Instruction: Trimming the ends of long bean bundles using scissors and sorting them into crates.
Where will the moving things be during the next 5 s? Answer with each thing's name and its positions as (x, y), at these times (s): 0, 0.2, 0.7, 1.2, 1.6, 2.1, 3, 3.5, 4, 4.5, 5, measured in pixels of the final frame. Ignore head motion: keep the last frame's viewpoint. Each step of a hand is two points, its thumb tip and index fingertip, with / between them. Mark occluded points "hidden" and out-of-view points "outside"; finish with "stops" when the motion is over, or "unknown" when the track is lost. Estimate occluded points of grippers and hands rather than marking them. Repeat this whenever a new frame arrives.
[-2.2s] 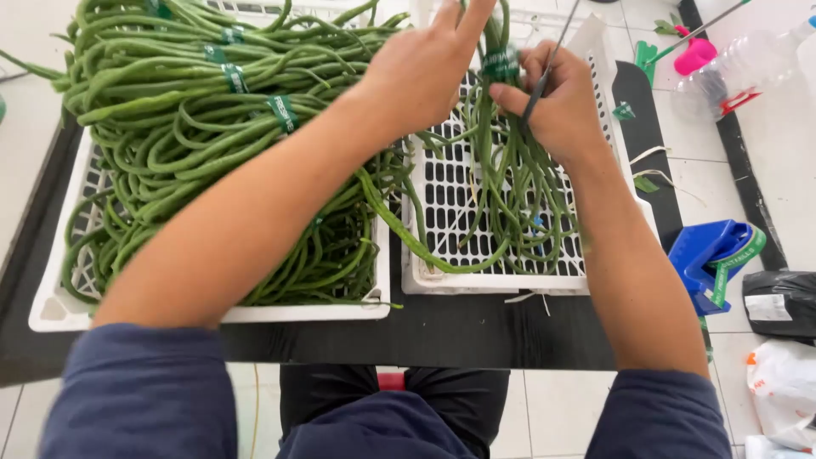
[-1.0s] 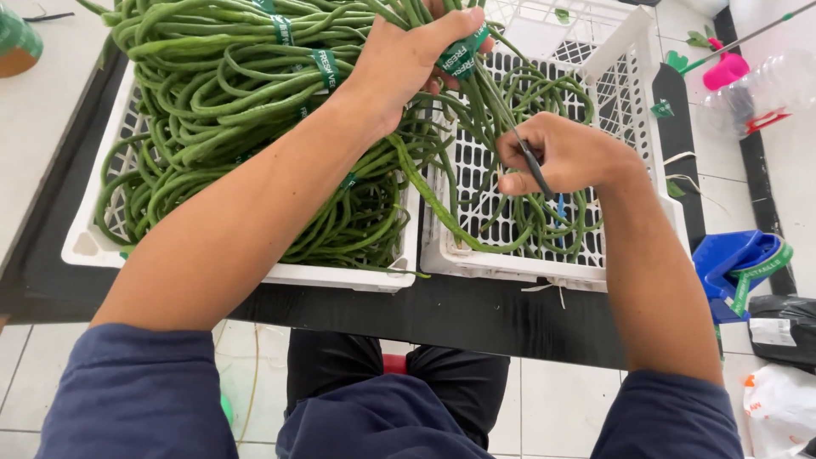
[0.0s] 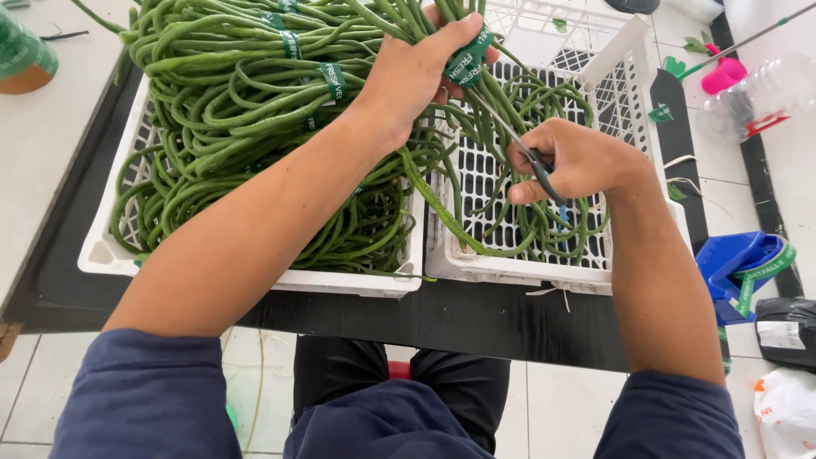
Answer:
black-handled scissors: (528, 153) (521, 149) (516, 146) (591, 111) (588, 91) (580, 92) (745, 83) (674, 89) (699, 67) (578, 61) (583, 58)
long bean bundle: (473, 74) (476, 80) (479, 91) (476, 98) (492, 105) (489, 101) (564, 131) (526, 164) stops
long bean bundle: (321, 83) (321, 83) (321, 83) (321, 83) (321, 83) (321, 83) (321, 83) (321, 83) (321, 83) (331, 88) (410, 84)
green printed tape band: (468, 61) (474, 70) (482, 83) (479, 98) (526, 83) (526, 88) (714, 81) hidden hidden hidden hidden
left hand: (477, 26)/(487, 51) (490, 38)/(504, 85) (478, 27)/(497, 100) (501, 63)/(489, 80) (518, 93)/(517, 83) (523, 88)/(516, 83) (587, 119)/(563, 98) (584, 171)/(553, 127) (354, 80)/(326, 25) (315, 88)/(311, 83) unknown
right hand: (509, 199)/(547, 177) (501, 198)/(538, 175) (490, 190)/(527, 177) (521, 135)/(553, 135) (527, 90)/(559, 115) (520, 96)/(554, 116) (734, 110)/(744, 104) (649, 115)/(649, 108) (667, 58)/(687, 70) (560, 60)/(575, 74) (560, 41)/(574, 56)

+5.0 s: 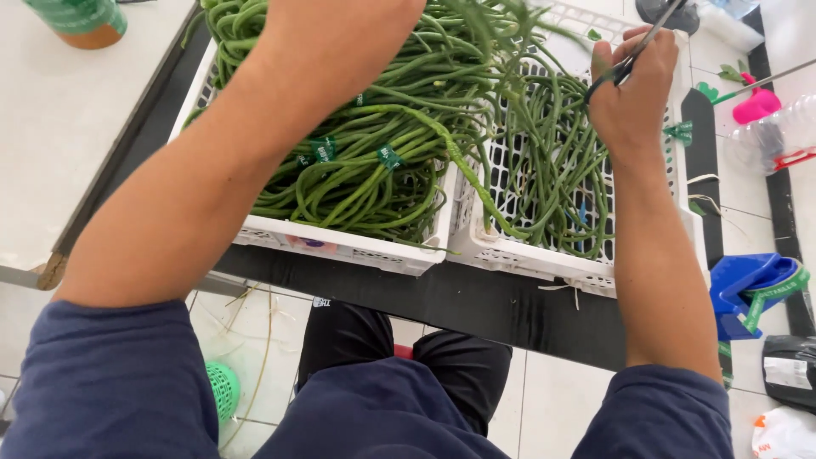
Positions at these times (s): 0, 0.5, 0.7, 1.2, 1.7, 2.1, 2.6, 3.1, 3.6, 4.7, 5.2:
black-handled scissors: (627, 61) (689, 77) (640, 84) (600, 92) (587, 101) (563, 130) (570, 129) (560, 127) (556, 126) (628, 83) (627, 86)
long bean bundle: (461, 71) (550, 73) (590, 74) (562, 69) (524, 71) (525, 59) (529, 58) (535, 53) (535, 58) (544, 77) (547, 80)
green printed tape band: hidden hidden hidden (564, 57) (522, 59) (523, 47) (529, 43) (533, 43) (533, 46) hidden (564, 78)
right hand: (607, 44)/(618, 59) (706, 44)/(652, 57) (599, 84)/(604, 101) (555, 102)/(588, 108) (556, 110)/(573, 130) (543, 154)/(568, 164) (551, 151)/(580, 166) (538, 150)/(562, 159) (526, 151)/(555, 158) (562, 86)/(594, 105) (572, 85)/(601, 101)

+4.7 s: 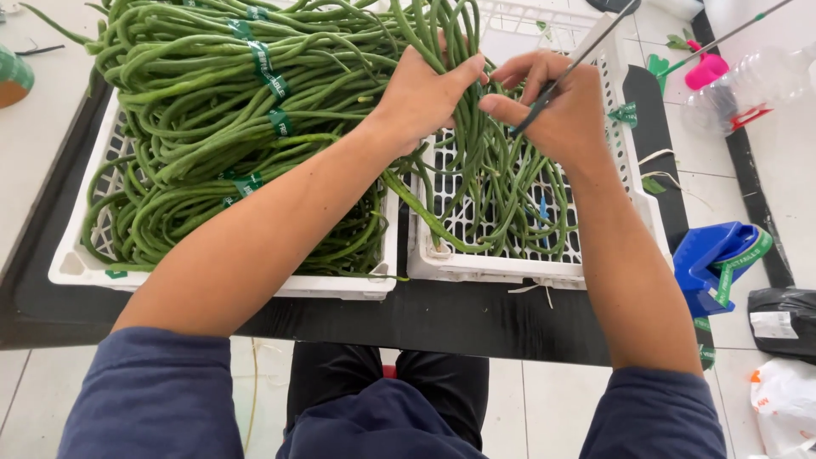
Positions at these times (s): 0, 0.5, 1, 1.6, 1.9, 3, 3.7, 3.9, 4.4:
black-handled scissors: (551, 89) (552, 90) (571, 83) (571, 88) (576, 83) (530, 99) (558, 91) (559, 92) (541, 95)
long bean bundle: (467, 92) (472, 94) (477, 95) (468, 95) (467, 92) (479, 112) (460, 93) (450, 87) (444, 81)
green printed tape band: hidden (489, 89) (501, 92) (497, 90) (497, 90) (498, 126) (494, 86) (490, 82) (464, 69)
left hand: (480, 58)/(480, 76) (487, 64)/(482, 71) (494, 69)/(501, 65) (483, 62)/(496, 65) (481, 59)/(499, 73) (506, 94)/(519, 86) (481, 54)/(491, 57) (466, 40)/(475, 52) (445, 24)/(448, 49)
right hand: (486, 99)/(522, 114) (498, 95)/(529, 109) (515, 90)/(549, 99) (517, 89)/(551, 104) (519, 89)/(559, 103) (498, 109)/(516, 118) (505, 91)/(543, 100) (505, 89)/(544, 103) (498, 103)/(528, 114)

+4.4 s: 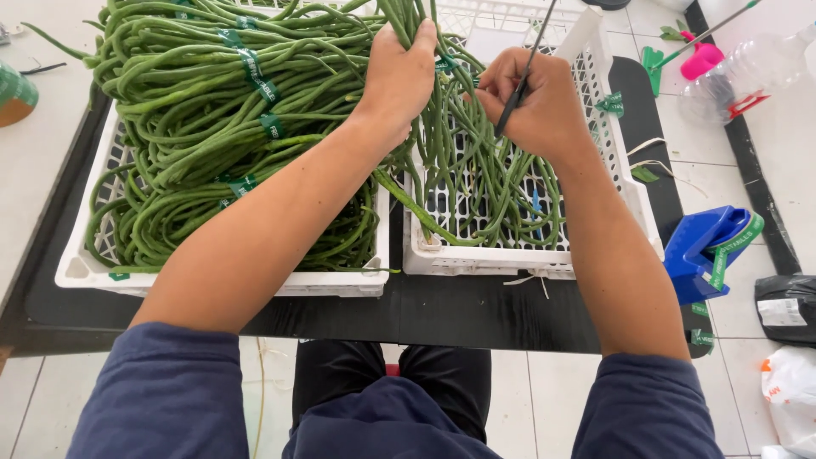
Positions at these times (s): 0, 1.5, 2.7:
black-handled scissors: (522, 85) (483, 141) (519, 96)
long bean bundle: (428, 77) (418, 76) (434, 93)
green printed tape band: (446, 64) (432, 66) (458, 87)
left hand: (426, 21)/(430, 45) (428, 18)/(418, 42) (456, 41)/(444, 55)
right hand: (481, 95)/(510, 104) (462, 157)/(489, 172) (460, 95)/(504, 105)

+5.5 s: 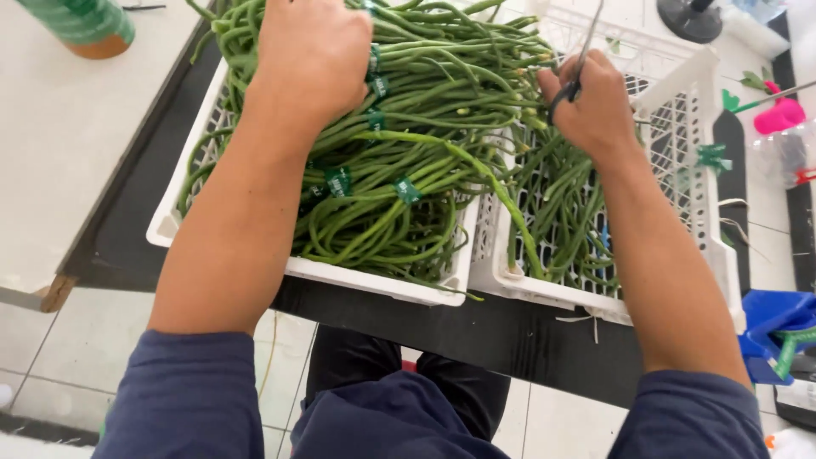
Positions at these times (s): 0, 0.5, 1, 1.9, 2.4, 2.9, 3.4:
black-handled scissors: (573, 82) (687, 54) (619, 109) (576, 152) (557, 172) (548, 137) (546, 146)
long bean bundle: (367, 57) (441, 63) (563, 72) (472, 81) (473, 95) (473, 107) (475, 110)
right hand: (541, 72)/(562, 84) (678, 25)/(667, 36) (569, 104)/(527, 93) (568, 182)/(577, 183) (537, 205)/(577, 192) (523, 188)/(548, 143) (522, 189)/(549, 141)

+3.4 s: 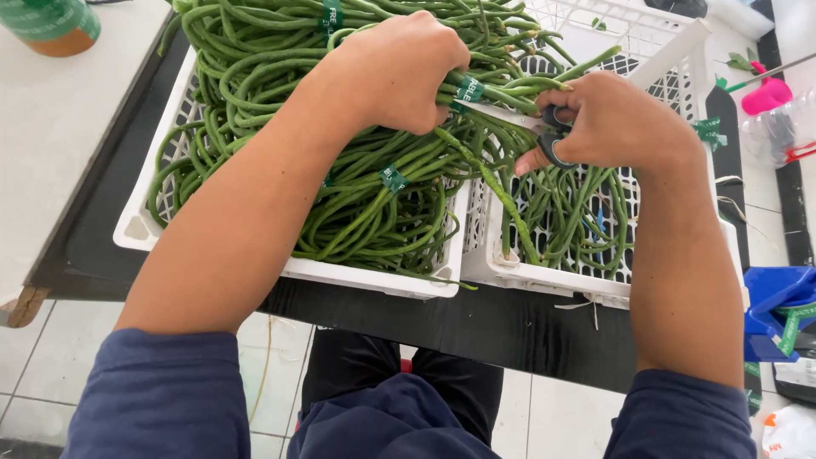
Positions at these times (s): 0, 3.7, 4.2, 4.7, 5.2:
black-handled scissors: (541, 126) (778, 37) (770, 32) (751, 26) (532, 140)
long bean bundle: (464, 91) (582, 189) stops
long bean bundle: (331, 15) hidden hidden (519, 41) (446, 79)
right hand: (518, 172)/(543, 123) (761, 6)/(772, 35) outside/(755, 27) outside/(719, 9) (527, 173)/(539, 179)

